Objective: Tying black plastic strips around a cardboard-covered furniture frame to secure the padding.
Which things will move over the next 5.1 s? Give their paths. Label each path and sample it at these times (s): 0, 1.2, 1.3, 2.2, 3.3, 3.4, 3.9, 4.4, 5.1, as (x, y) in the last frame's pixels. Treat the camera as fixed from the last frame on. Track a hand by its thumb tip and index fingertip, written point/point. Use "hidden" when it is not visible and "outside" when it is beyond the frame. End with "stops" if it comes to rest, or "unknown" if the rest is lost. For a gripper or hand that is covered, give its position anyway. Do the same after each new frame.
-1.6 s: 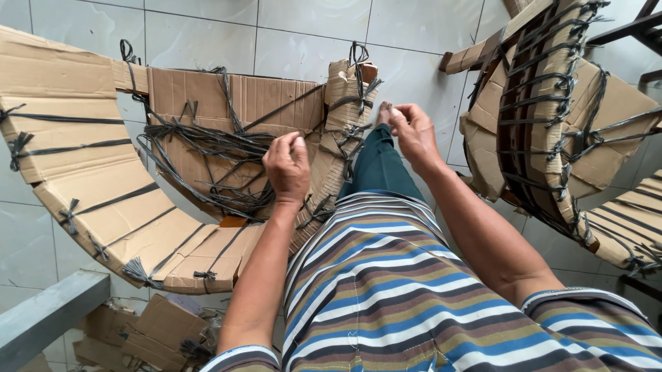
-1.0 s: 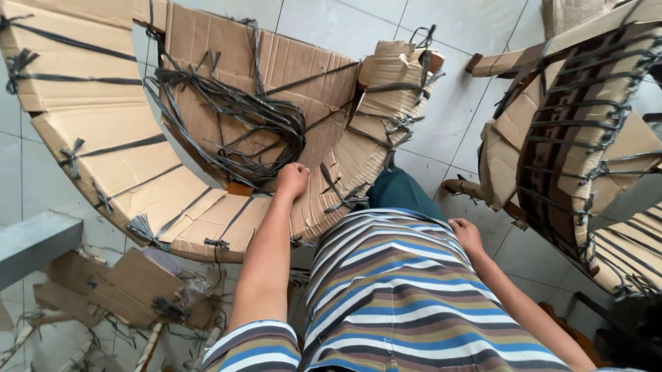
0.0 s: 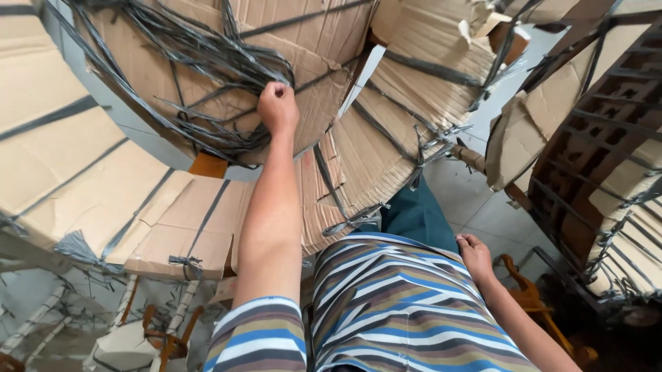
black plastic strip: (271, 79) (368, 227) (399, 209) (460, 218) (445, 179) (449, 175) (424, 169) (383, 149) (320, 119)
left hand: (286, 88)/(285, 88) (320, 236)/(317, 242) (313, 224)/(305, 235) (393, 261)/(399, 252) (312, 162)/(321, 192) (307, 169)/(320, 178) (306, 146)/(300, 128) (325, 119)/(322, 131) (304, 95)/(302, 98)
right hand: (456, 235)/(453, 236) (425, 214)/(418, 230) (512, 181)/(494, 196) (519, 203)/(549, 167) (478, 197)/(470, 196) (471, 196)/(464, 195) (441, 181)/(434, 183) (373, 154)/(369, 158) (357, 173)/(358, 151)

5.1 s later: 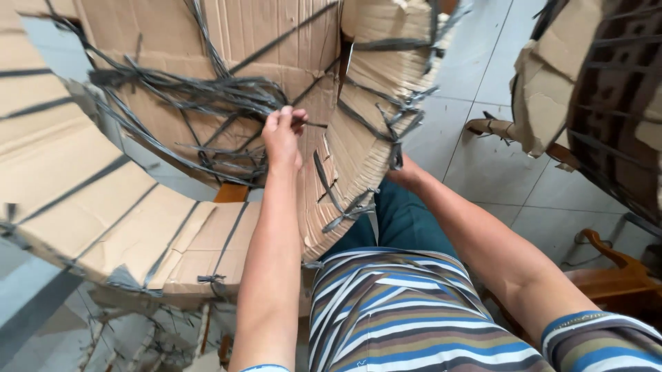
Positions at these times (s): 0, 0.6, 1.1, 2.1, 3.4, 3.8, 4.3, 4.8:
black plastic strip: (310, 124) (388, 183) (404, 210) (387, 185) (358, 185) (359, 183) (367, 174) (400, 189)
left hand: (290, 106)/(290, 110) (224, 154)/(233, 153) (362, 196)/(360, 188) (382, 185)/(384, 183) (359, 154)/(353, 132) (366, 193)/(358, 172) (344, 171)/(336, 183) (371, 172)/(370, 173)
right hand: (360, 167)/(358, 145) (419, 185)/(412, 192) (430, 209)/(429, 209) (401, 188)/(399, 180) (368, 182)/(366, 177) (376, 170)/(365, 170) (400, 175)/(397, 169) (440, 197)/(437, 199)

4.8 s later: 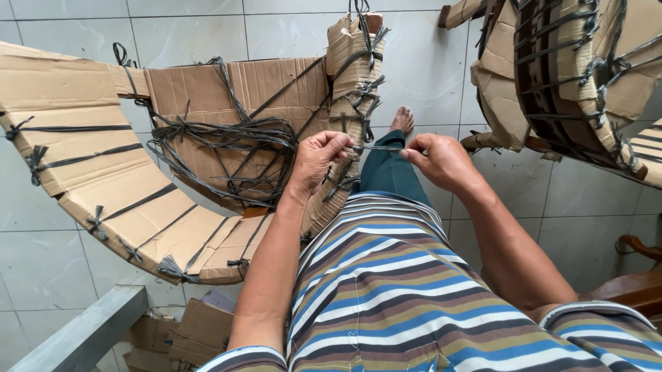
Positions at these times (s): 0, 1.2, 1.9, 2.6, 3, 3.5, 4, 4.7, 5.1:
cardboard-wrapped curved chair: (212, 165) (212, 165) (212, 165) (212, 165) (212, 165) (212, 165) (212, 165) (209, 174) (229, 179)
black plastic strip: (374, 148) (333, 114) (347, 115) (350, 137) (350, 139) (351, 146) (350, 148) (342, 171) (342, 171)
left hand: (348, 134)/(350, 138) (352, 128)/(354, 136) (350, 144)/(340, 121) (343, 141)/(339, 125) (350, 150)/(346, 139) (339, 149)/(338, 151) (333, 156)/(331, 155) (191, 225)/(164, 223) (178, 248)/(142, 273)
right hand: (406, 151)/(406, 155) (357, 130)/(354, 130) (356, 130)/(356, 123) (357, 137)/(351, 141) (354, 137)/(352, 142) (361, 137)/(367, 144) (366, 138)/(371, 145) (422, 164)/(421, 162) (374, 116)/(369, 114)

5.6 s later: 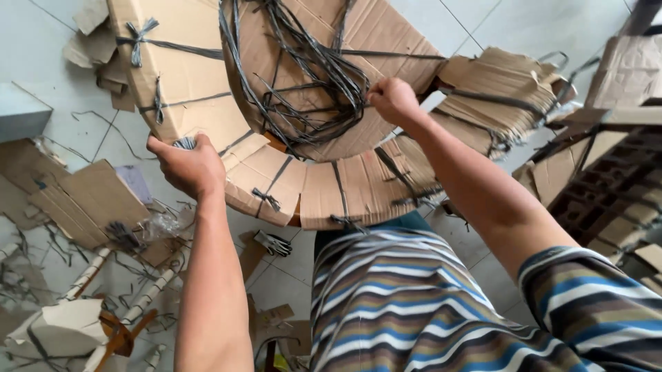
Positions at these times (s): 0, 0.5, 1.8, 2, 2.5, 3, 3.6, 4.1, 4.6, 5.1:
cardboard-wrapped curved chair: (305, 103) (298, 100) (285, 85) (286, 71) stops
black plastic strip: hidden (359, 71) (311, 186) (314, 200) (384, 206) (432, 243) (421, 250) (415, 249) (416, 280) (374, 244)
left hand: (196, 138)/(159, 137) (199, 138)/(149, 132) (209, 156)/(151, 144) (311, 203)/(323, 173) (298, 122)/(297, 137) (333, 151)/(306, 157) (322, 126)/(306, 140) (315, 104)/(309, 120) (335, 147)/(332, 139) (373, 250)/(374, 249)
right hand: (372, 96)/(368, 103) (354, 75)/(369, 66) (320, 201)/(319, 200) (320, 213)/(320, 211) (451, 271)/(435, 277) (511, 301)/(493, 306) (501, 332)/(482, 331) (492, 337)/(470, 337) outside/(527, 368) (371, 271)/(375, 255)

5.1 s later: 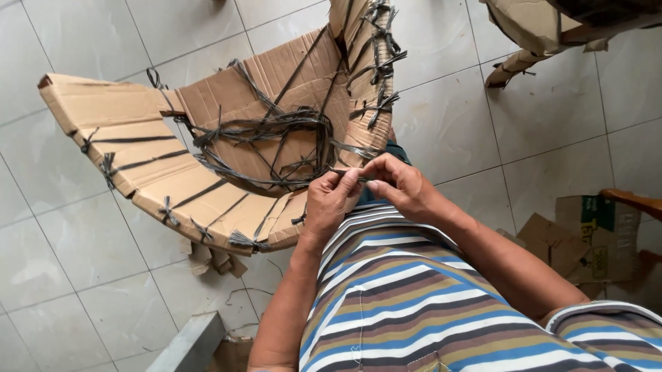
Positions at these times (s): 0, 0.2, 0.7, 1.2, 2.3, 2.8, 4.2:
black plastic strip: (352, 165) (361, 168) (404, 157) (418, 180) (319, 135) (373, 120) (373, 131)
left hand: (356, 170)/(362, 169) (313, 160)/(323, 160) (357, 166)/(359, 163) (327, 153)/(333, 152) (305, 124)/(313, 128) (366, 130)/(370, 128) (369, 131)/(372, 130)
right hand: (370, 182)/(363, 171) (417, 183)/(410, 188) (400, 184)/(400, 139) (443, 153)/(435, 160) (392, 152)/(403, 161) (380, 145)/(386, 149) (403, 129)/(400, 109)

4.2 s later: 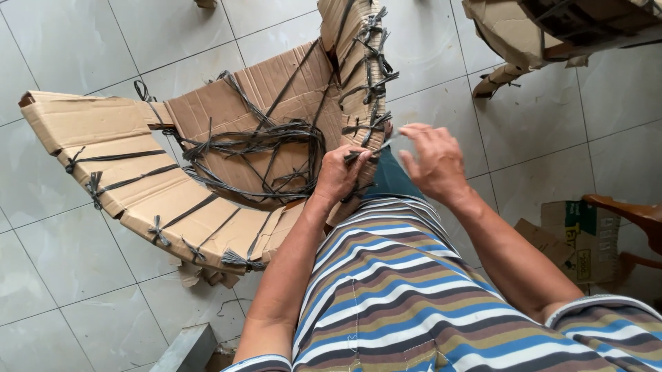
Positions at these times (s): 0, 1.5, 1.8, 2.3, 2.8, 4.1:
black plastic strip: (372, 152) (353, 166) (357, 162) (371, 159) (386, 158) (359, 135)
left hand: (369, 152)/(372, 151) (346, 140)/(344, 129) (361, 169)/(360, 159) (346, 162)/(343, 172) (382, 162)/(380, 149) (365, 161)/(355, 134)
right hand: (403, 151)/(400, 132) (359, 166)/(360, 164) (363, 161)/(363, 162) (402, 158)/(403, 163) (399, 157)/(400, 161) (369, 150)/(368, 148)

